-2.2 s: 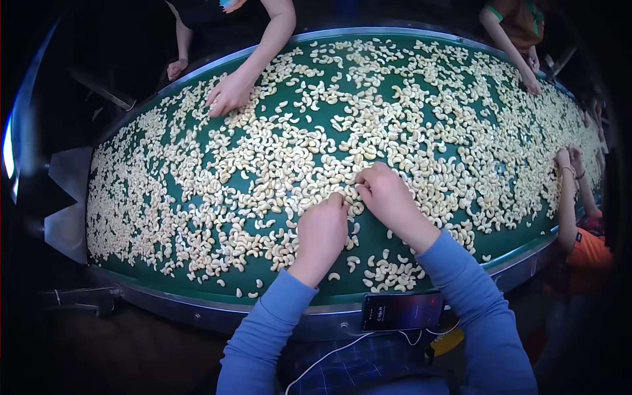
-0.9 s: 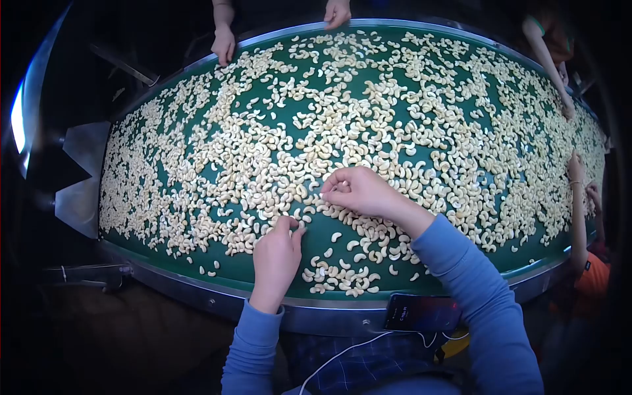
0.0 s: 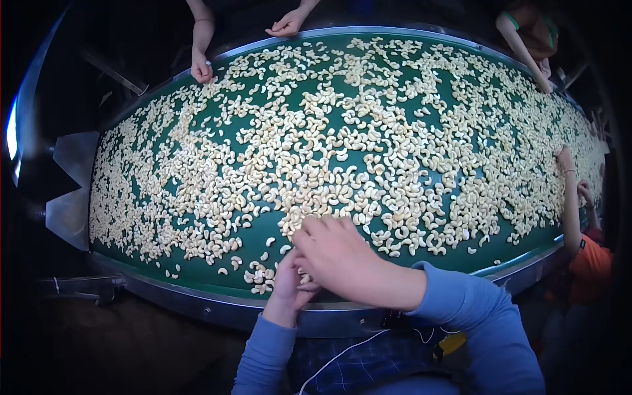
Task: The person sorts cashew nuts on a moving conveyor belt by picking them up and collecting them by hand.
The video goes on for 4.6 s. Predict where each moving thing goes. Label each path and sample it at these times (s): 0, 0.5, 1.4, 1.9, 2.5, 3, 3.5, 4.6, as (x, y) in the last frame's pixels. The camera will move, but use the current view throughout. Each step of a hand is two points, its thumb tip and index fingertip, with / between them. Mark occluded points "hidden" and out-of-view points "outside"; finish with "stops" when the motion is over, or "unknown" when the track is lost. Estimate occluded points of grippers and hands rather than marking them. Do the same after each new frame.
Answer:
handful of cashew nuts: (304, 276) (415, 279) (539, 259) hidden hidden hidden hidden hidden
left hand: (301, 245)/(317, 248) (374, 167)/(367, 171) (335, 152)/(335, 147) (433, 171)/(432, 166) (442, 199)/(439, 196) (494, 221)/(499, 221) (526, 218)/(530, 228) (553, 204)/(552, 209)
right hand: (307, 251)/(309, 240) (440, 229)/(439, 224) (536, 241)/(539, 253) (550, 266)/(550, 262) (550, 261)/(549, 250) (555, 266)/(556, 248) (565, 254)/(563, 242) (576, 225)/(576, 210)

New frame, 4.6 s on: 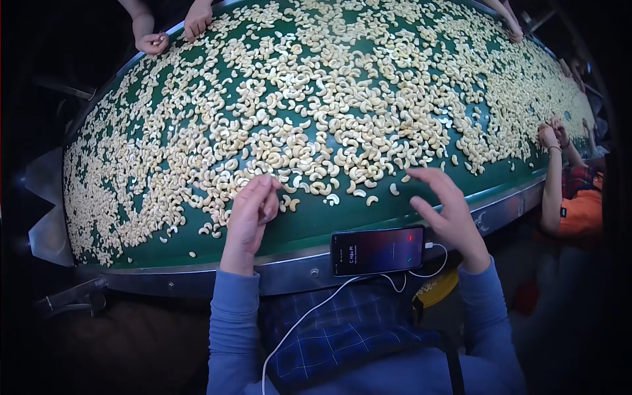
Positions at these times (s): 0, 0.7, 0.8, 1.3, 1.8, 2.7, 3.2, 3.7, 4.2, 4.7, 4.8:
handful of cashew nuts: hidden hidden hidden (353, 149) (347, 139) (468, 133) (566, 187) hidden hidden hidden hidden
handful of cashew nuts: hidden hidden hidden hidden hidden hidden hidden hidden (523, 142) (519, 122) (518, 118)
left hand: (270, 179)/(282, 185) (366, 164)/(361, 164) (390, 155)/(386, 151) (369, 142)/(366, 143) (365, 128)/(364, 131) (464, 107)/(465, 114) (425, 93)/(422, 91) (517, 133)/(516, 129) (526, 138)/(524, 141) (520, 130)/(516, 131) (519, 119)/(515, 116)
right hand: (413, 208)/(410, 176) (434, 150)/(432, 119) (437, 136)/(436, 124) (388, 137)/(389, 131) (403, 109)/(404, 102) (464, 110)/(456, 129) (557, 171)/(553, 175) (530, 132)/(531, 133) (542, 133)/(538, 131) (540, 132)/(540, 132) (544, 130)/(544, 131)

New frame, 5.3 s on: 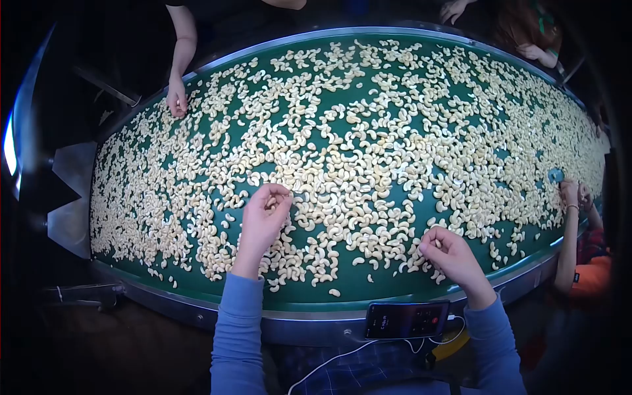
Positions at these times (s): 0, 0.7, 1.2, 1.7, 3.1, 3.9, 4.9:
handful of cashew nuts: (271, 202) hidden hidden hidden hidden (537, 225) (561, 212)
left hand: (288, 200)/(283, 197) (423, 245)/(430, 260) (431, 206)/(431, 217) (424, 176)/(416, 181) (497, 192)/(491, 191) (537, 207)/(536, 212) (557, 199)/(564, 204)
right hand: (422, 247)/(424, 251) (542, 321)/(500, 316) unknown

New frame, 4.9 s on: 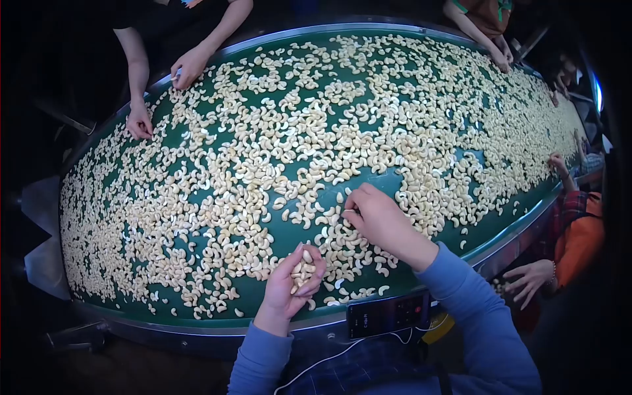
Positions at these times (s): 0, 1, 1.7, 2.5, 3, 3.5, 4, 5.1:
handful of cashew nuts: (302, 272) (339, 248) (338, 247) (451, 234) (484, 218) (488, 197) (485, 205) (530, 194)
left hand: (298, 246)/(318, 256) (327, 223)/(341, 233) (318, 224)/(336, 230) (438, 205)/(454, 213) (481, 192)/(487, 205) (492, 188)/(490, 189) (474, 189)/(483, 188) (526, 181)/(532, 188)
right hand: (348, 216)/(350, 208) (380, 230)/(383, 223) (383, 232)/(386, 223) (483, 236)/(482, 216) (523, 257)/(520, 227) (516, 193)/(513, 186) (489, 197)/(488, 194) (522, 179)/(520, 175)

